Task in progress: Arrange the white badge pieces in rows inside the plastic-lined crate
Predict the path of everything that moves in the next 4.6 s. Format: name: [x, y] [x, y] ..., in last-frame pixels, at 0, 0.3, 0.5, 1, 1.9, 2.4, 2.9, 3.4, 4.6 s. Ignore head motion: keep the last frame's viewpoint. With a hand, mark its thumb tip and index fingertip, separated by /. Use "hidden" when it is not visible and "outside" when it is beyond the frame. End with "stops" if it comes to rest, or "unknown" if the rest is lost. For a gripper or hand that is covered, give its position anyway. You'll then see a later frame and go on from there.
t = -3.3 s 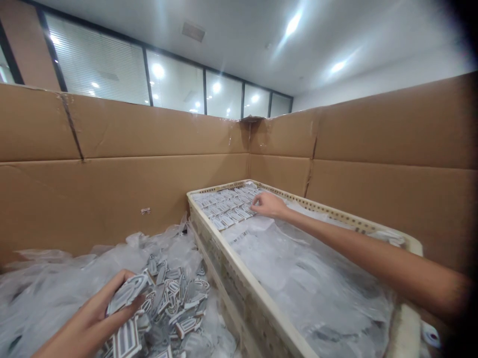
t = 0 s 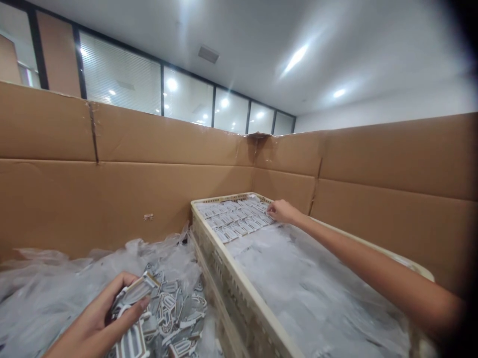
bunch of white badge pieces: hidden [135, 315] [136, 327] outside [180, 314] [187, 292] [155, 277] [158, 273] hidden
white badge piece: hidden [138, 291] [141, 296] [180, 306] [236, 248] [236, 252] [236, 256] stops
white badge piece: hidden hidden hidden hidden hidden hidden [256, 230] [248, 242] [246, 252]
right hand: [272, 215]/[268, 216] [275, 219]/[269, 220] [254, 211]/[250, 211] [193, 313]/[187, 300] [234, 253]/[229, 240] [207, 295]/[195, 272] [253, 237]/[253, 233] [247, 250]/[247, 240] [247, 220]/[248, 219]

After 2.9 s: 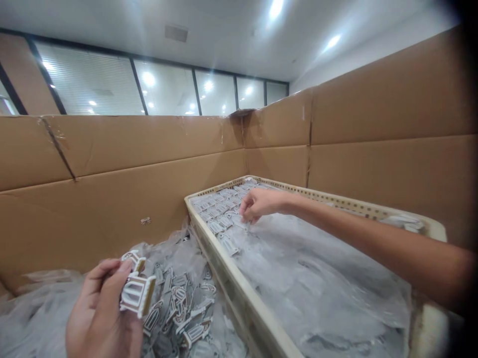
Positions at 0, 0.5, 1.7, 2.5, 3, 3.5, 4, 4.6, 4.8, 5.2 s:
white badge piece: [245, 216] [241, 228] [236, 239] [236, 239] hidden hidden hidden hidden hidden hidden
white badge piece: hidden hidden [226, 203] [255, 231] hidden hidden hidden hidden hidden hidden
white badge piece: hidden hidden [175, 310] [160, 317] [156, 305] [194, 271] [258, 215] [260, 221] hidden hidden
left hand: [131, 260]/[119, 262] [131, 257]/[119, 261] [174, 265]/[162, 250] [150, 273]/[151, 259] [143, 288]/[128, 270] [166, 299]/[156, 288] [124, 289]/[140, 278] [83, 293]/[99, 279] [23, 319]/[47, 303] [121, 332]/[132, 324]
right hand: [243, 223]/[243, 219] [240, 237]/[240, 227] [232, 208]/[234, 206] [262, 234]/[247, 236] [150, 278]/[176, 304] [204, 282]/[200, 251] [255, 217]/[257, 210] [256, 223]/[258, 219] [254, 223]/[257, 221] [254, 222]/[251, 218]

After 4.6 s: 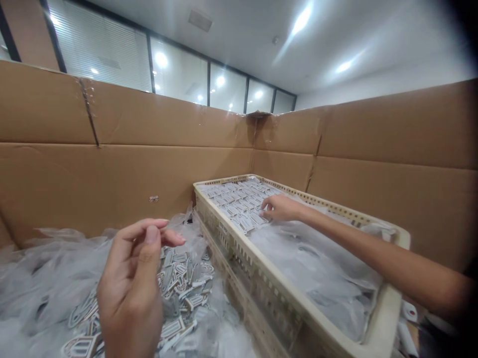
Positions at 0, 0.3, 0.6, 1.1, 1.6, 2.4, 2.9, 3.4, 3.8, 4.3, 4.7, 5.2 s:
bunch of white badge pieces: hidden hidden hidden hidden hidden [175, 271] [170, 265] [181, 242] [208, 252] [215, 239] [221, 228] [228, 215]
white badge piece: hidden hidden hidden hidden hidden hidden hidden [187, 226] [200, 211] [272, 196] [273, 207] hidden
left hand: [158, 230]/[164, 224] [127, 236]/[139, 229] [150, 281]/[154, 278] [192, 287]/[177, 272] [189, 286]/[180, 272] [183, 275]/[181, 264] [181, 265]/[177, 255] [198, 236]/[196, 226] [219, 231]/[216, 231] unknown
right hand: [262, 214]/[262, 212] [260, 214]/[261, 213] [260, 213]/[256, 210] [260, 200]/[259, 201] [260, 201]/[261, 203] [260, 206]/[262, 210] [260, 201]/[262, 205] [223, 213]/[219, 209] [198, 205]/[202, 210] [265, 197]/[263, 193] [267, 214]/[269, 208] [251, 191]/[245, 191]

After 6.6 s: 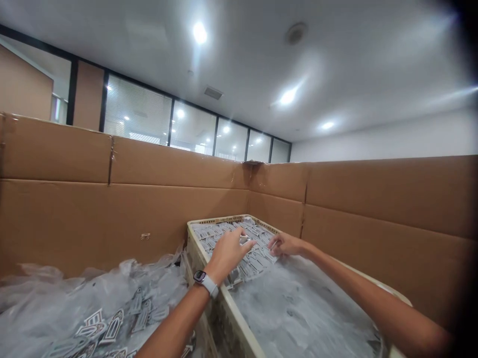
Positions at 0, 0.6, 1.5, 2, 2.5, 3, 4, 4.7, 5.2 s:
white badge piece: hidden [250, 238] [274, 242] [275, 249] hidden hidden hidden hidden hidden
white badge piece: hidden hidden hidden hidden [246, 233] [270, 234] [290, 244] [292, 251] [293, 251]
left hand: [253, 242]/[246, 238] [255, 246]/[249, 237] [256, 249]/[248, 232] [257, 251]/[249, 234] [242, 234]/[246, 230] [246, 228]/[242, 231] [249, 236]/[244, 234] stops
right hand: [272, 256]/[269, 251] [250, 245]/[245, 238] [273, 243]/[272, 240] [272, 251]/[275, 249] [248, 242]/[244, 242] [272, 233]/[274, 232] [297, 248]/[288, 246] [296, 257]/[292, 254] [299, 254]/[296, 254]

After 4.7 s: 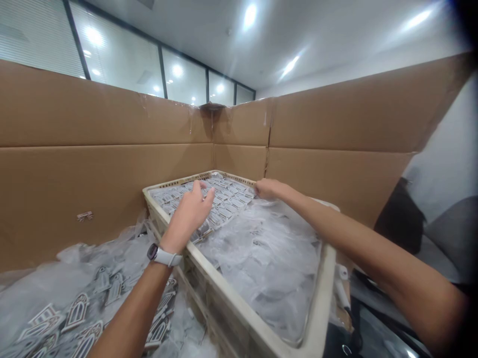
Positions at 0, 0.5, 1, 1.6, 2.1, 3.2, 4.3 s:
white badge piece: hidden hidden hidden hidden hidden [218, 195] [253, 186]
left hand: [213, 188]/[208, 188] [213, 190]/[208, 189] [213, 190]/[209, 189] [215, 190]/[211, 191] [204, 176]/[205, 185] [219, 179]/[209, 192] [217, 208]/[218, 206]
right hand: [259, 198]/[256, 196] [262, 194]/[260, 195] [256, 192]/[253, 194] [254, 183]/[248, 184] [228, 187]/[228, 189] [216, 190]/[211, 196] [258, 183]/[250, 183]

